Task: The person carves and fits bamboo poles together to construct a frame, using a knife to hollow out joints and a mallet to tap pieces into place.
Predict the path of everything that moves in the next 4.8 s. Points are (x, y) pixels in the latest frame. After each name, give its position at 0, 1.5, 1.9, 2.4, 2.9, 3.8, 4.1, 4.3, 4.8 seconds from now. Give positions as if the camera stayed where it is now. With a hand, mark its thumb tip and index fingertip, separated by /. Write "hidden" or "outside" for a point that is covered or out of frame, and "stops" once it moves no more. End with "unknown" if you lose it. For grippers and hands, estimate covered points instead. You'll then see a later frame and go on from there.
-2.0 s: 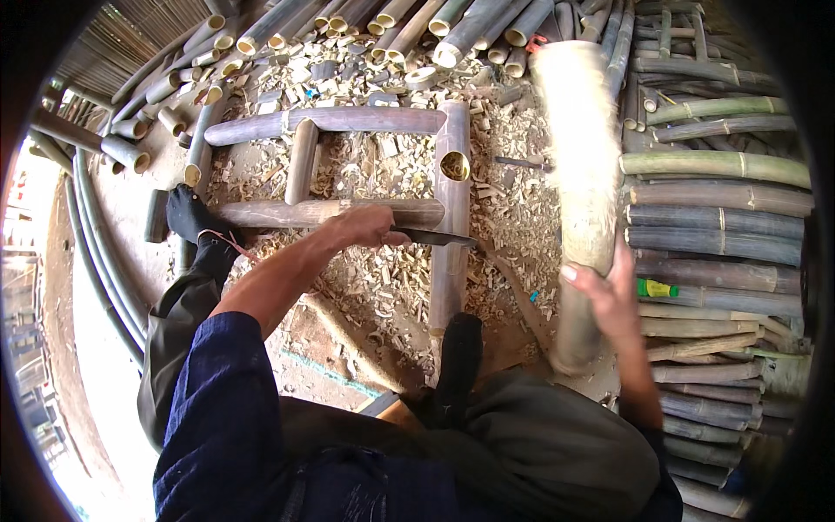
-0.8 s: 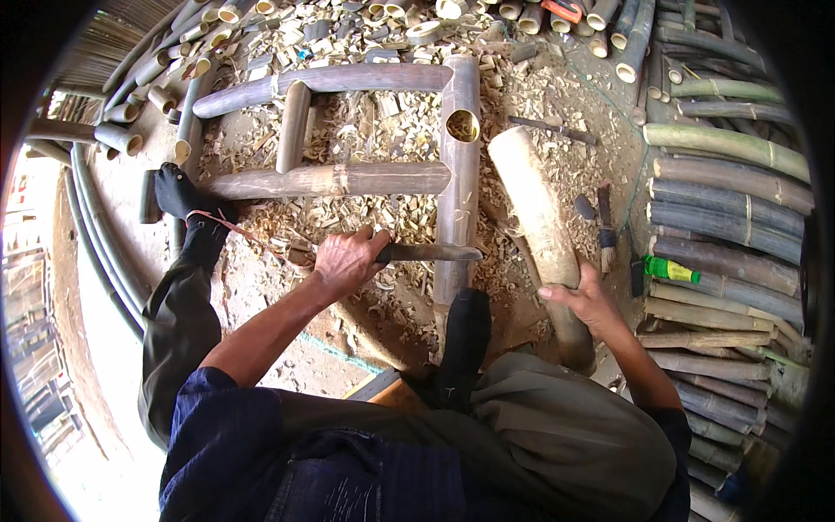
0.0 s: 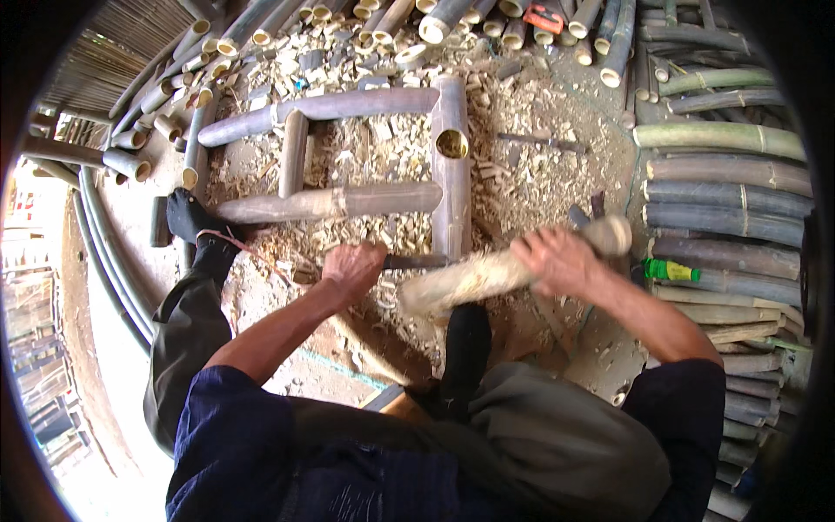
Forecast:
dark-bladed carving knife: (397, 262) (398, 255) (393, 254) (398, 257) (413, 215) (411, 223) (418, 221) (405, 223) (416, 221)
pale wooden club mallet: (514, 268) (499, 286) (478, 322) (556, 247) (555, 258) (536, 268) (526, 279) (545, 221) (559, 245)
left hand: (370, 260)/(370, 255) (370, 252)/(369, 247) (372, 257)/(369, 244) (384, 273)/(377, 262) (401, 223)/(380, 227) (400, 233)/(378, 225) (409, 230)/(383, 222) (394, 234)/(364, 230) (404, 230)/(372, 228)
right hand: (533, 282)/(520, 247) (525, 273)/(512, 244) (514, 341)/(500, 293) (552, 279)/(568, 237) (556, 289)/(555, 260) (530, 303)/(549, 253) (519, 309)/(538, 266) (534, 283)/(559, 223) (522, 308)/(544, 260)

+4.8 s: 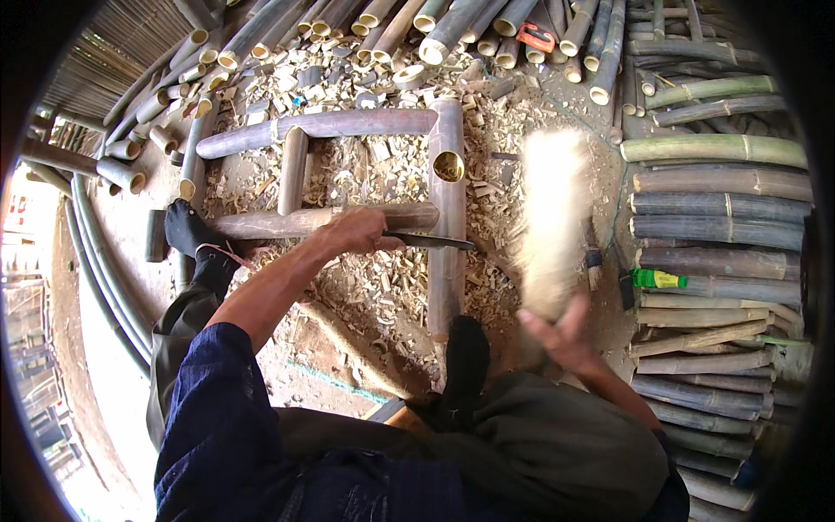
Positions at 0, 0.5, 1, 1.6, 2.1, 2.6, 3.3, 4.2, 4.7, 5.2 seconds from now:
dark-bladed carving knife: (411, 240) (410, 236) (410, 240) (399, 245) (414, 243) (401, 236) (386, 296) (384, 288) (381, 282) (381, 279)
pale wooden club mallet: (551, 261) (514, 295) (528, 293) (567, 222) (524, 264) (549, 267) (534, 283) (486, 345) (498, 277) (482, 346)
left hand: (400, 249)/(368, 247) (407, 243)/(392, 238) (406, 245)/(394, 243) (392, 254)/(364, 258) (402, 256)/(380, 253) (387, 240)/(378, 244) (375, 307)/(365, 290) (359, 286)/(356, 285) (358, 278)/(357, 275) (358, 276)/(359, 271)
right hand: (518, 320)/(537, 275) (515, 316)/(522, 288) (521, 322)/(532, 283) (543, 277)/(557, 229) (508, 313)/(519, 270) (549, 300)/(538, 289) (529, 313)/(530, 297) (511, 327)/(484, 305) (514, 278)/(501, 258) (503, 322)/(484, 301)

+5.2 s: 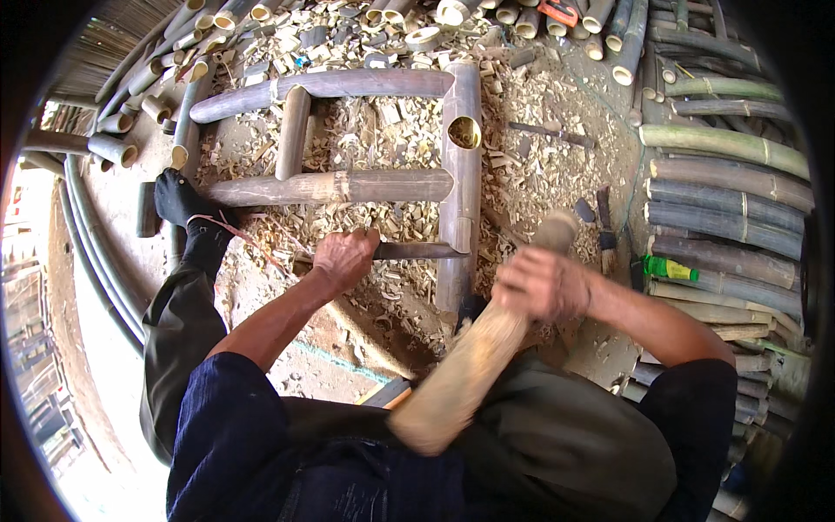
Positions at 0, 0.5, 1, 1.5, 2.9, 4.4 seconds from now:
dark-bladed carving knife: (389, 251) (388, 247) (405, 251) (403, 253) (402, 244) (404, 204)
pale wooden club mallet: (496, 329) (492, 348) (490, 336) (508, 301) (523, 242) (545, 244)
left hand: (364, 247)/(365, 242) (382, 255)/(375, 247) (392, 255)/(380, 245) (376, 249)/(373, 251) (374, 244)/(372, 235) (390, 212)/(370, 208)
right hand: (519, 304)/(501, 281) (516, 355)/(503, 321) (518, 362)/(502, 308) (531, 290)/(518, 259) (538, 246)/(526, 220) (537, 295)/(557, 247)

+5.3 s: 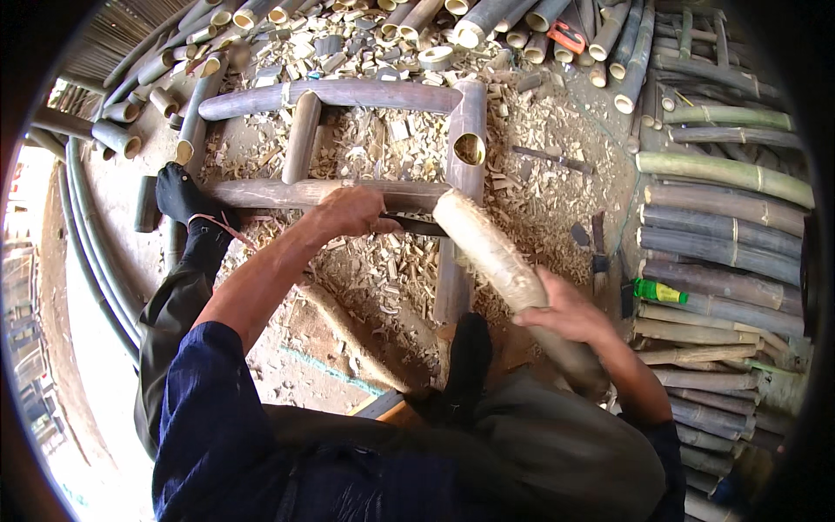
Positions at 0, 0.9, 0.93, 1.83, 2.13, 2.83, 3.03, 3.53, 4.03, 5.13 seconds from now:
dark-bladed carving knife: (410, 224) (421, 228) (424, 227) (426, 229) (426, 229) (413, 233) (417, 249) (386, 267) stops
pale wooden club mallet: (524, 292) (561, 274) (563, 275) (546, 310) (595, 272) (562, 285) (562, 288) (523, 287) (480, 325) (472, 338)
left hand: (402, 227)/(380, 220) (419, 235)/(388, 236) (421, 235)/(389, 235) (417, 236)/(388, 233) (414, 238)/(383, 236) (401, 241)/(382, 240) (395, 244)/(392, 231) (364, 269)/(360, 259) (356, 260)/(359, 252) (389, 278)/(374, 281)
right hand: (515, 319)/(529, 265) (553, 309)/(573, 269) (552, 311)/(575, 270) (547, 328)/(566, 291) (552, 321)/(585, 277) (555, 327)/(558, 300) (553, 325)/(551, 304) (522, 321)/(530, 274) (511, 310)/(491, 279) (501, 345)/(486, 309)

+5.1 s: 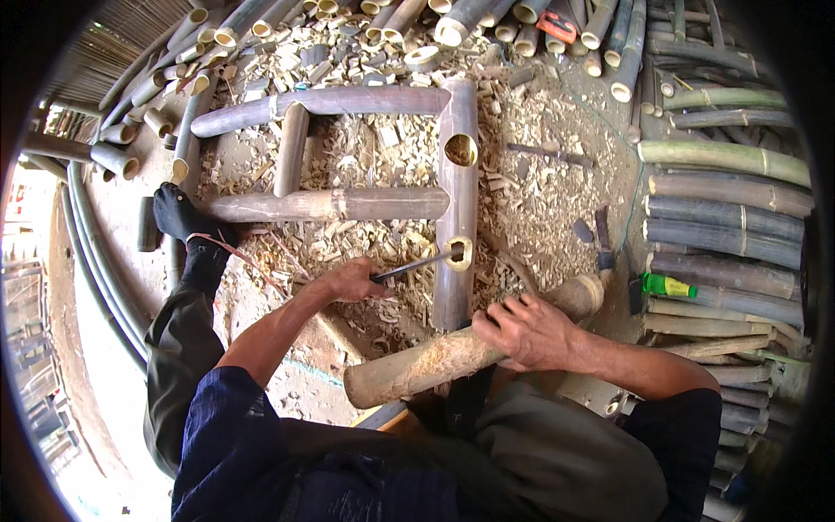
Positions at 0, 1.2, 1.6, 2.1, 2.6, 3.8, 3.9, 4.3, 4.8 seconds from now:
dark-bladed carving knife: (393, 271) (404, 270) (402, 267) (404, 261) (410, 256) (422, 234) stops
pale wooden club mallet: (475, 346) (493, 337) (498, 321) (517, 264) (537, 233) (559, 306) (568, 292) (572, 274) (552, 326)
left hand: (392, 285)/(377, 288) (378, 265)/(374, 266) (376, 265)/(373, 264) (377, 261)/(375, 252) (398, 275)/(393, 268) (413, 243)/(382, 244) (414, 242)/(383, 244) (420, 241)/(382, 246) (417, 244)/(376, 255)
right hand: (506, 352)/(489, 317) (529, 334)/(502, 302) (533, 306)/(508, 272) (533, 280)/(514, 246) (548, 266)/(555, 224) (556, 336)/(576, 282) (561, 328)/(588, 271) (557, 328)/(586, 273) (547, 348)/(566, 294)

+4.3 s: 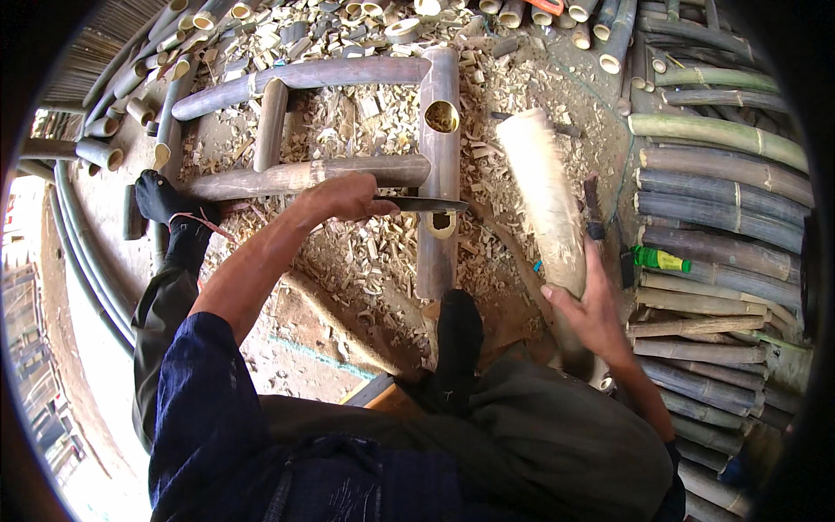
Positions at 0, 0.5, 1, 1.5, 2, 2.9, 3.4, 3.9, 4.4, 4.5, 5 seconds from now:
dark-bladed carving knife: (403, 204) (403, 208) (384, 224) (385, 204) (377, 208) (369, 245) (370, 240) (368, 229) (388, 244) stops
pale wooden club mallet: (556, 240) (537, 295) (554, 242) (503, 261) (500, 234) (509, 234) (471, 283) (476, 238) (472, 304) (474, 300) (487, 279)
left hand: (398, 212)/(359, 219) (395, 215)/(353, 228) (380, 233)/(354, 234) (369, 215)/(349, 212) (374, 215)/(337, 217) (347, 250)/(345, 241) (341, 241)/(343, 234) (345, 232)/(341, 232) (371, 247)/(362, 241) (367, 245)/(361, 243) (361, 236)/(359, 237)
right hand: (541, 296)/(570, 239) (532, 317)/(551, 262) (545, 274)/(568, 229) (499, 291)/(523, 230) (501, 275)/(527, 211) (503, 276)/(517, 225) (501, 270)/(471, 234) (488, 244)/(473, 218) (498, 321)/(479, 280) (501, 319)/(482, 275) (522, 281)/(496, 245)

